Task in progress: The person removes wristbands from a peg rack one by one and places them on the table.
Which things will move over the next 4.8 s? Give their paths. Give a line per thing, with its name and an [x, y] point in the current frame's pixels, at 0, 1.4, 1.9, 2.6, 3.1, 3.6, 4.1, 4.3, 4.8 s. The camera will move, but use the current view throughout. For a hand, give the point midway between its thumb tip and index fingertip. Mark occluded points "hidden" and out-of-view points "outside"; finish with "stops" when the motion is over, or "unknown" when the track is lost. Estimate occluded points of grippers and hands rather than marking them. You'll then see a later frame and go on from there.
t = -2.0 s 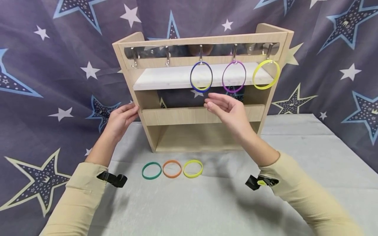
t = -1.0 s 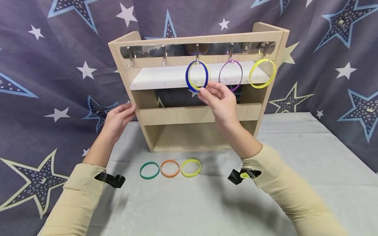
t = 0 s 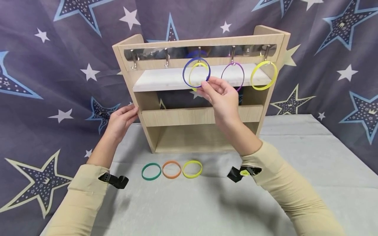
blue wristband: [196, 73] [206, 111] [208, 124] [214, 141] [216, 154] [213, 166] [213, 169] stops
right hand: [200, 82] [211, 113] [213, 124] [217, 139] [220, 150] [216, 161] [216, 164] [216, 164] [216, 161]

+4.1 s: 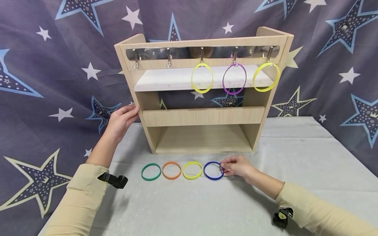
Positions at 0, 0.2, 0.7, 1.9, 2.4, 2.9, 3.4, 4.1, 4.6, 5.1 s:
right hand: [216, 165] [216, 165] [216, 162] [211, 130] [208, 114] [207, 100] [208, 92] [200, 91] [201, 87] [203, 87]

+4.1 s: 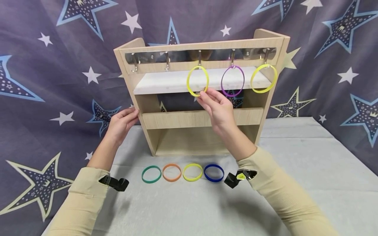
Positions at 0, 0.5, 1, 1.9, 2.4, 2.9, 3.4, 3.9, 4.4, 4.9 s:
yellow wristband: [198, 81] [198, 79] [197, 79] [211, 115] [215, 130] [220, 142] [225, 151] [229, 159] [233, 165] [234, 172]
right hand: [198, 93] [200, 89] [201, 89] [216, 118] [219, 131] [224, 140] [230, 149] [231, 157] [235, 162] [236, 168]

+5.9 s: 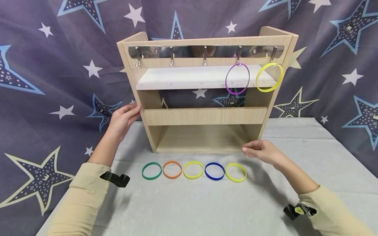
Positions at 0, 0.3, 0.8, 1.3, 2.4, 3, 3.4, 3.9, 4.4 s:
purple wristband: [237, 79] [237, 79] [237, 79] [237, 79] [238, 79] [241, 73] [246, 83] [254, 104] [259, 121]
right hand: [238, 149] [238, 139] [240, 124] [244, 105] [241, 85] [246, 77] [253, 86] [261, 106] [265, 120]

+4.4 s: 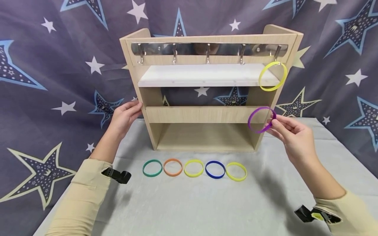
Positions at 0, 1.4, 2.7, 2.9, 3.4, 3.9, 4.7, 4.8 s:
purple wristband: [262, 120] [260, 148] [257, 173] stops
right hand: [268, 120] [264, 146] [259, 168] [260, 167] [261, 163] [265, 150] [267, 126] [267, 124]

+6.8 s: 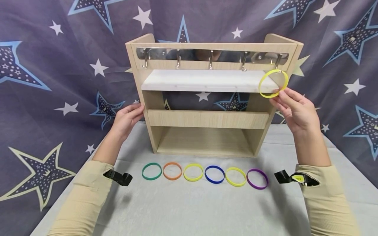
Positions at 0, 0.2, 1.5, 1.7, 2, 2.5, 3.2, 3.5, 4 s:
yellow wristband: [273, 83] [274, 83] hidden [279, 99] [277, 107] [273, 119] [271, 141] [271, 150] hidden

